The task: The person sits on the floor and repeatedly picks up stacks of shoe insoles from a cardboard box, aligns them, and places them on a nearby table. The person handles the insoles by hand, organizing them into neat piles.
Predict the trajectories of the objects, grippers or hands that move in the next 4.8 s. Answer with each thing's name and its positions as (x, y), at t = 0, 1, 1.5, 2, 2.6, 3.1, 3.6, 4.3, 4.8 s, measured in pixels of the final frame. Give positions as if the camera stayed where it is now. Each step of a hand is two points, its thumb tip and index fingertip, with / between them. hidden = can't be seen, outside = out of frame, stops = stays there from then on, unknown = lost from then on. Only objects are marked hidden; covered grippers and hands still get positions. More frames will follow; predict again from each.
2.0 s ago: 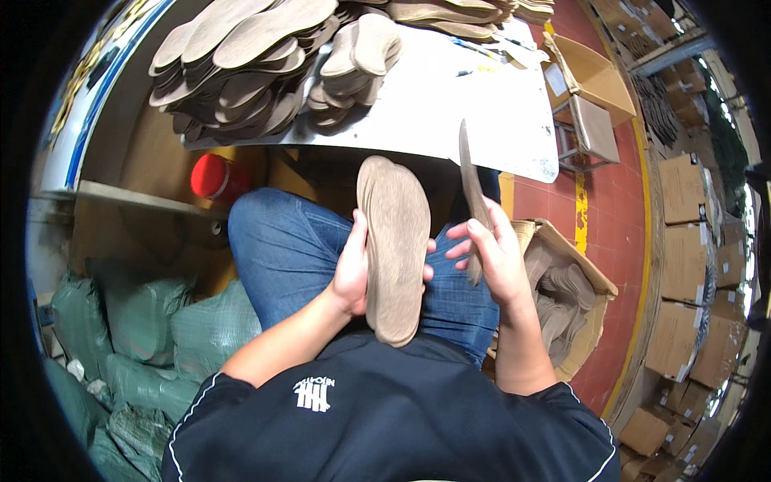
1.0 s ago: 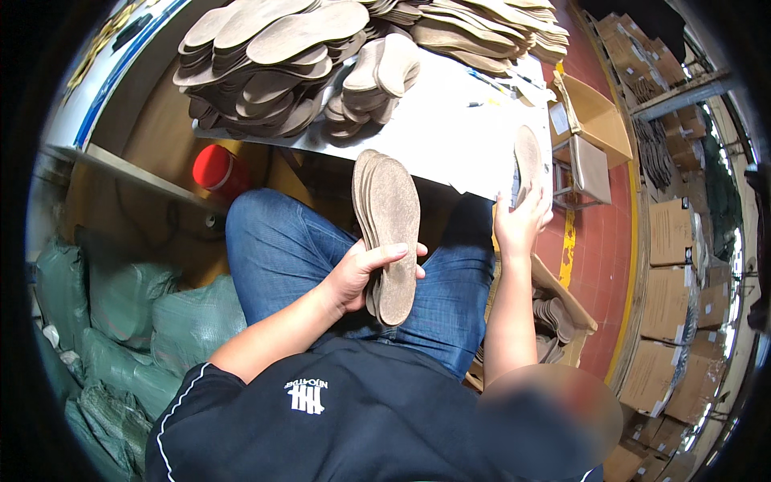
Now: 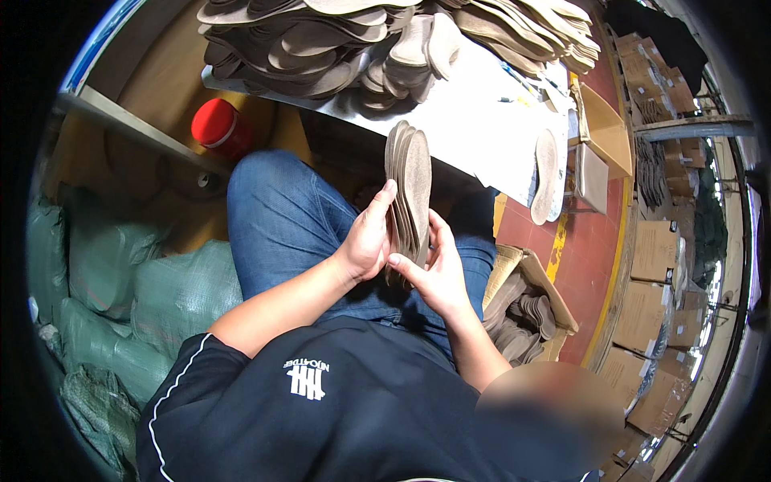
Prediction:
stack of brown insoles: (408, 199) (522, 159) stops
single brown insole: (545, 176) (545, 176) (548, 163) (469, 130) (466, 119) stops
stack of brown insoles: (443, 45) (443, 45) (443, 45) (443, 45) (443, 45) (443, 45) (432, 30) (483, 61) (445, 175)
left hand: (382, 180)/(422, 192) (409, 221)/(399, 203) (400, 247)/(392, 229) (396, 255)/(388, 235) (398, 263)/(388, 252) (403, 262)/(392, 254) (404, 259)/(389, 246) (403, 246)/(392, 228) (430, 172)/(445, 158)
right hand: (390, 257)/(426, 210) (514, 185)/(551, 182) (534, 187)/(563, 183) (455, 149)/(493, 136) (506, 98)/(515, 98) (510, 83)/(518, 80) (385, 55)/(444, 25) (495, 81)/(487, 64) (432, 260)/(470, 176)

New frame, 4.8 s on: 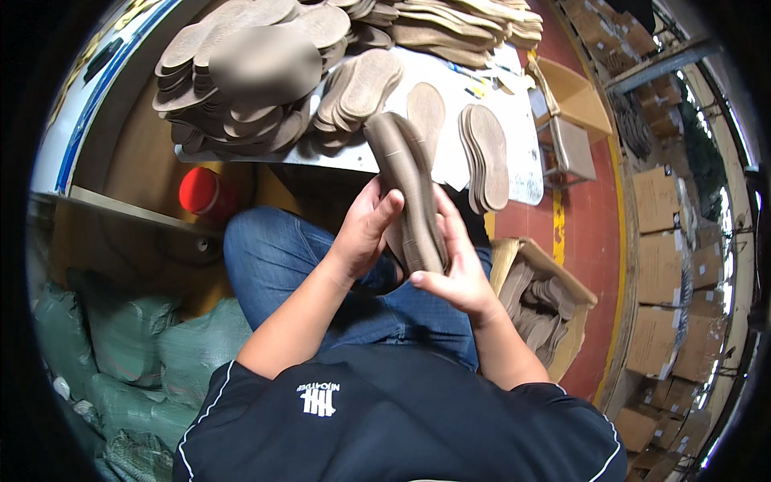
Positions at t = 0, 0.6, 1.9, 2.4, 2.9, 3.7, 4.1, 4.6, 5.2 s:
stack of brown insoles: (408, 193) (412, 219) (402, 223) (405, 223) (408, 222) (453, 119) (447, 145) (404, 208) (409, 180)
thin bunch of brown insoles: hidden hidden hidden hidden hidden (367, 240) (370, 229) (358, 194) (366, 214)
left hand: (392, 195)/(410, 174) (410, 210)/(422, 202) (402, 207)/(409, 193) (396, 203)/(410, 197) (398, 204)/(408, 197) (376, 213)/(379, 197) (387, 214)/(384, 193) (391, 201)/(405, 177) (362, 198)/(380, 177)
right hand: (415, 275)/(436, 186) (432, 261)/(439, 215) (413, 272)/(423, 227) (419, 266)/(426, 226) (422, 264)/(427, 226) (474, 127)/(460, 116) (480, 159)/(450, 154) (433, 215)/(407, 213) (426, 203)/(419, 183)

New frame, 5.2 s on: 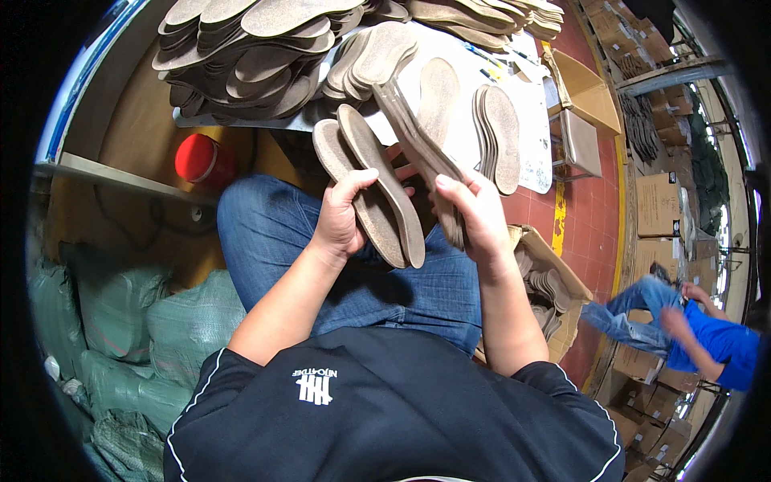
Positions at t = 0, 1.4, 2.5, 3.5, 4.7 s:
stack of brown insoles: (422, 154) (448, 91) stops
thin bunch of brown insoles: (371, 188) (394, 195) (377, 207) (411, 234) hidden
small stack of brown insoles: (382, 55) (382, 55) (402, 49) (446, 175) (416, 205)
left hand: (369, 170)/(388, 150) (386, 169)/(398, 164) (378, 174)/(384, 165) (373, 165)/(419, 154) (426, 177)/(427, 174)
right hand: (436, 181)/(429, 159) (397, 223)/(415, 192) (415, 88)/(398, 62) (481, 250)/(482, 211) (412, 272)/(444, 212)

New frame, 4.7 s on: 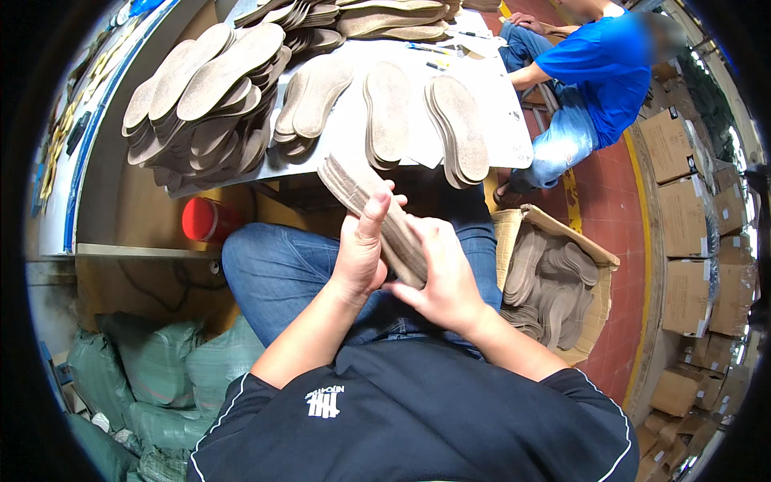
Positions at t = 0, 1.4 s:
small stack of brown insoles: (376, 219) (447, 97)
left hand: (378, 190)/(390, 185) (394, 214)/(385, 192)
right hand: (395, 282)/(408, 217) (491, 101)/(480, 90)

